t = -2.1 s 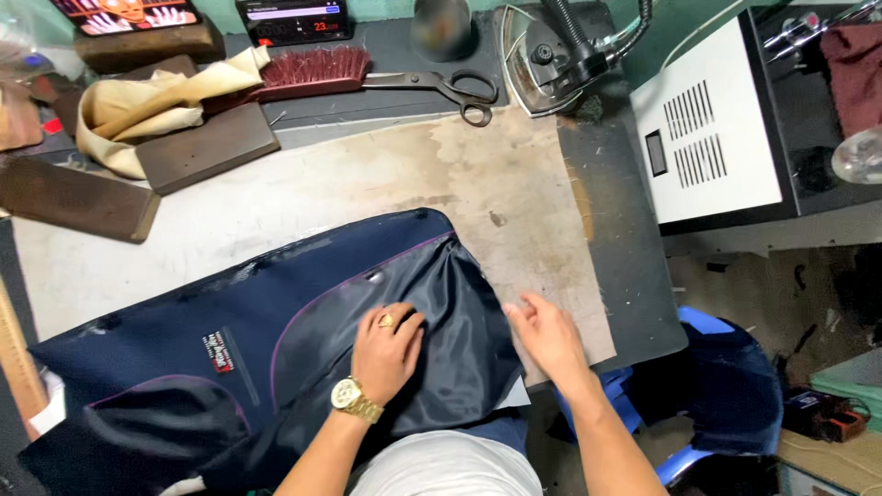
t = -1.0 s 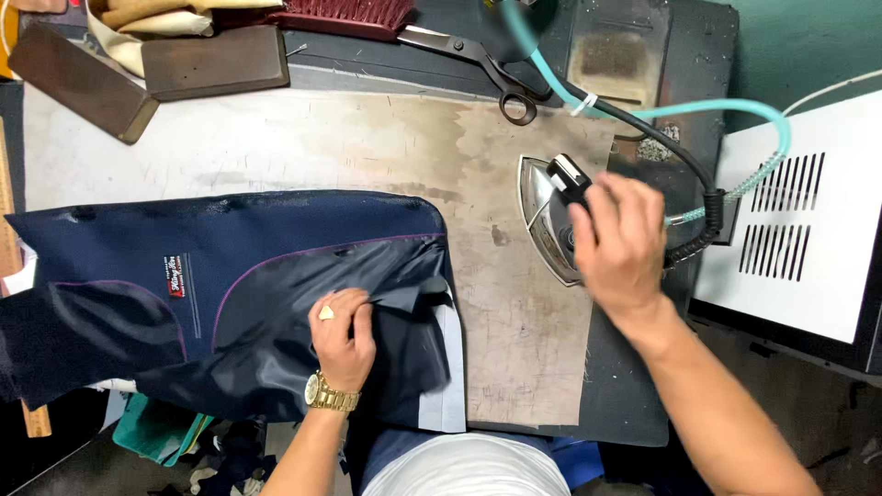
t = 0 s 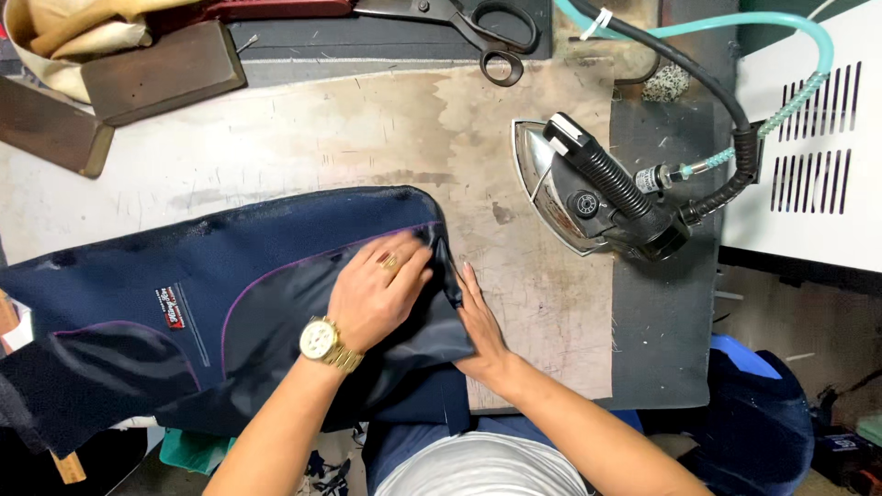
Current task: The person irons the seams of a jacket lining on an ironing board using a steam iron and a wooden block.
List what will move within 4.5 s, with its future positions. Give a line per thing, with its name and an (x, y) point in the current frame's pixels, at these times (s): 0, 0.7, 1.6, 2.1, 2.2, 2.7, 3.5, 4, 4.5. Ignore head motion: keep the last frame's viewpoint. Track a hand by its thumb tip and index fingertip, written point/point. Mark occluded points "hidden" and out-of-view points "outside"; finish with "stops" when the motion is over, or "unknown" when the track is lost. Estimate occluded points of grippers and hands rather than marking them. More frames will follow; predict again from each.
navy jacket with satin lining: (248, 314) (246, 311) (258, 292) stops
left hand: (434, 272)/(427, 256) (427, 206)/(440, 177) (428, 211)/(421, 209) (428, 205)/(422, 205) (433, 208)/(419, 213) (432, 211)/(419, 218) (430, 205)/(417, 207) stops
right hand: (421, 329)/(421, 293) (420, 286)/(422, 269) (424, 223)/(428, 211) (429, 233)/(435, 208) (425, 231)/(436, 208) (420, 230)/(434, 210) (424, 246)/(443, 222) (427, 222)/(435, 203) (427, 231)/(435, 205)

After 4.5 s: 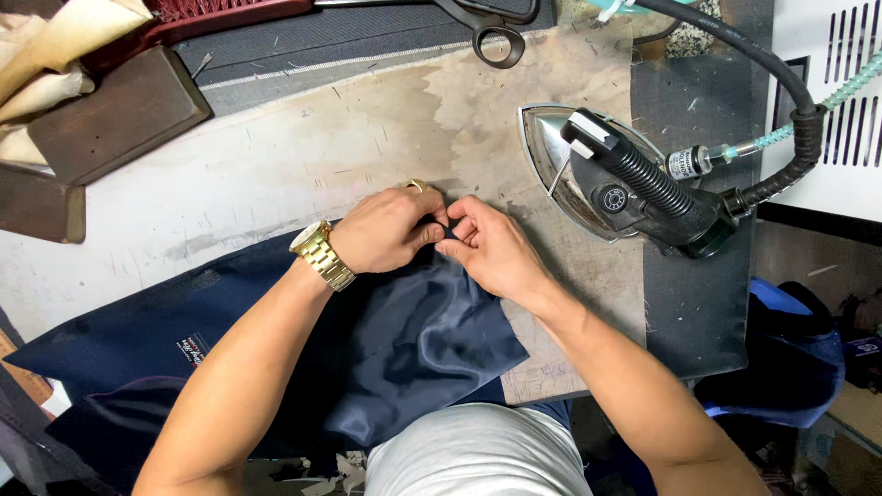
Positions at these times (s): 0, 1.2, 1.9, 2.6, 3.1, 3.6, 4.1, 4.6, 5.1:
left hand: (444, 229)/(433, 228) (449, 228)/(434, 230) (444, 226)/(433, 234) (448, 224)/(432, 227) (443, 221)/(431, 221) (449, 218)/(433, 223) (444, 220)/(432, 222) (446, 213)/(431, 208) (435, 240)/(446, 212)
right hand: (444, 247)/(447, 215) (451, 241)/(444, 229) (442, 244)/(450, 214) (450, 238)/(445, 229) (451, 234)/(456, 216) (447, 230)/(439, 221) (447, 237)/(458, 215) (448, 239)/(448, 239) (448, 261)/(448, 252)

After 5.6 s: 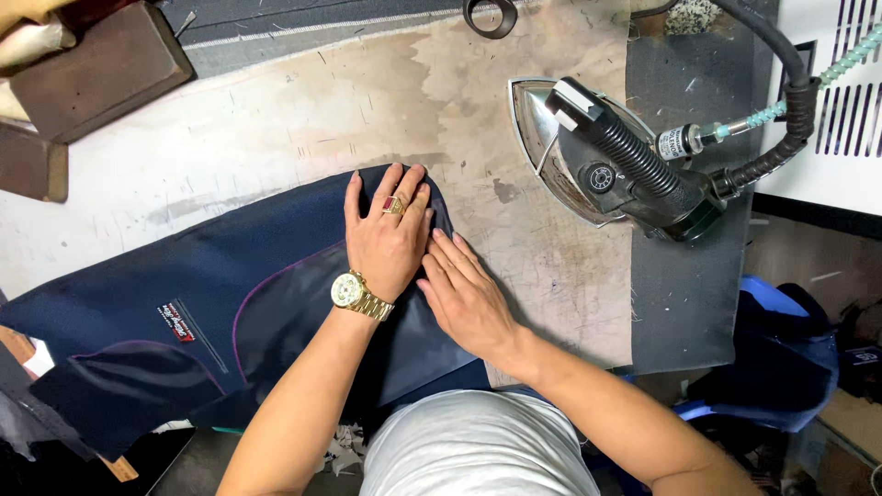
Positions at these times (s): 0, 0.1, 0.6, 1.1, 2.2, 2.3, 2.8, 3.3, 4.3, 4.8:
right hand: (419, 278)/(426, 255) (417, 292)/(423, 268) (435, 268)/(439, 250) (436, 251)/(441, 237) (438, 262)/(445, 249) (439, 268)/(444, 254) (431, 258)/(438, 243) (431, 258)/(436, 243) (432, 242)/(444, 232) (431, 238)/(439, 224)

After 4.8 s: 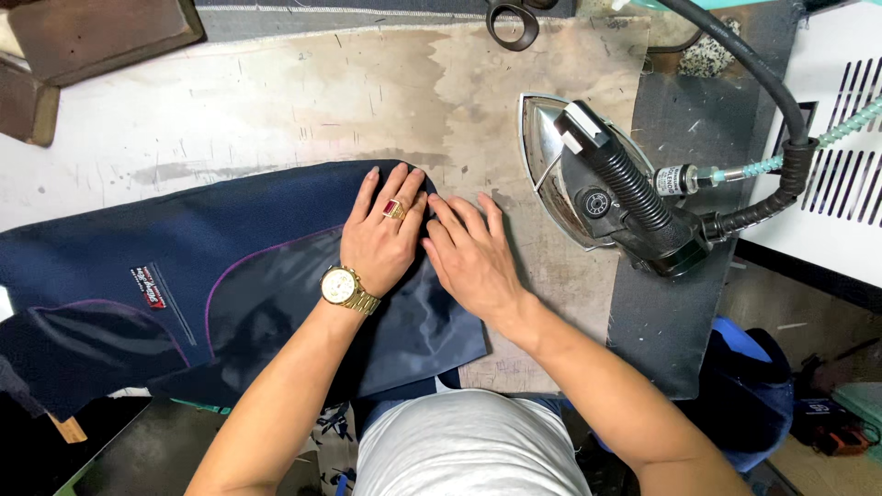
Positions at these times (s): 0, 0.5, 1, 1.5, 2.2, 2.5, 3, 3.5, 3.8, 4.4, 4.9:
black and silver steam iron: (609, 186) (609, 186) (609, 186) (530, 220) (515, 206) (510, 197) (509, 195) (554, 178) (585, 167) stops
dark brown wooden block: (108, 26) (108, 26) (108, 26) (108, 26) (108, 26) (108, 26) (108, 26) (108, 26) (108, 26) (159, 65) (481, 244)
left hand: (417, 207)/(427, 194) (417, 207)/(425, 191) (410, 211)/(419, 198) (416, 211)/(421, 198) (388, 230)/(373, 203) (385, 231)/(368, 201) (383, 230)/(371, 205) (382, 229)/(372, 206) (371, 231)/(361, 205) (360, 229)/(353, 215) (383, 231)/(376, 208)
right hand: (423, 237)/(433, 224) (466, 242)/(470, 225) (645, 251)/(622, 206) (497, 233)/(522, 198) (470, 237)/(509, 210) (465, 237)/(508, 210) (461, 233)/(508, 210) (513, 204)/(549, 182) (281, 99)/(275, 55) (150, 113)/(143, 70) (450, 266)/(466, 231)

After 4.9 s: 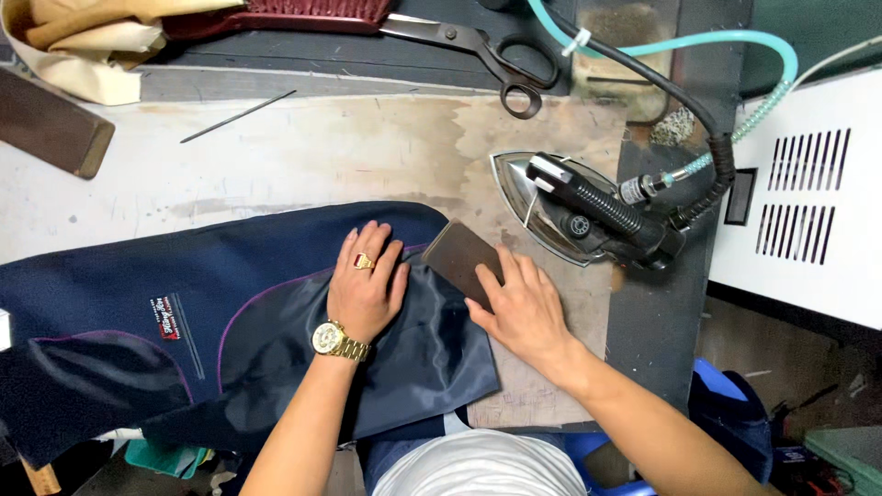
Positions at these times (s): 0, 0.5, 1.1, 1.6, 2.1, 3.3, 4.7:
black and silver steam iron: (586, 211) (575, 206) (580, 182) stops
left hand: (407, 263)/(403, 242) (409, 241)/(405, 231) (420, 212)/(422, 206) (425, 216)/(423, 212) (421, 216)/(411, 215) (418, 211)/(408, 208) (413, 212)/(405, 206)
right hand: (468, 295)/(482, 264) (577, 202)/(599, 179) (453, 219)/(444, 209) (439, 223)/(429, 208) (433, 218)/(420, 209) (433, 224)/(428, 207) (424, 210)/(429, 200)

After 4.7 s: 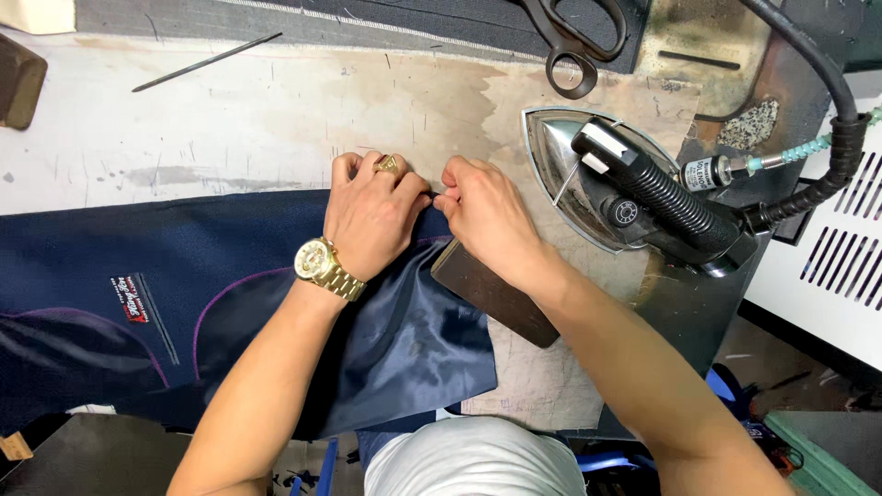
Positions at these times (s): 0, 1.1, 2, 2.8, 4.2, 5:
left hand: (428, 204)/(420, 197) (427, 230)/(445, 200) (427, 240)/(449, 211) (432, 240)/(452, 211) (431, 242)/(453, 214) (448, 228)/(446, 219)
right hand: (441, 201)/(447, 189) (461, 261)/(485, 237) (467, 301)/(465, 262) (439, 302)/(456, 248) (455, 292)/(464, 257) (507, 281)/(521, 259)

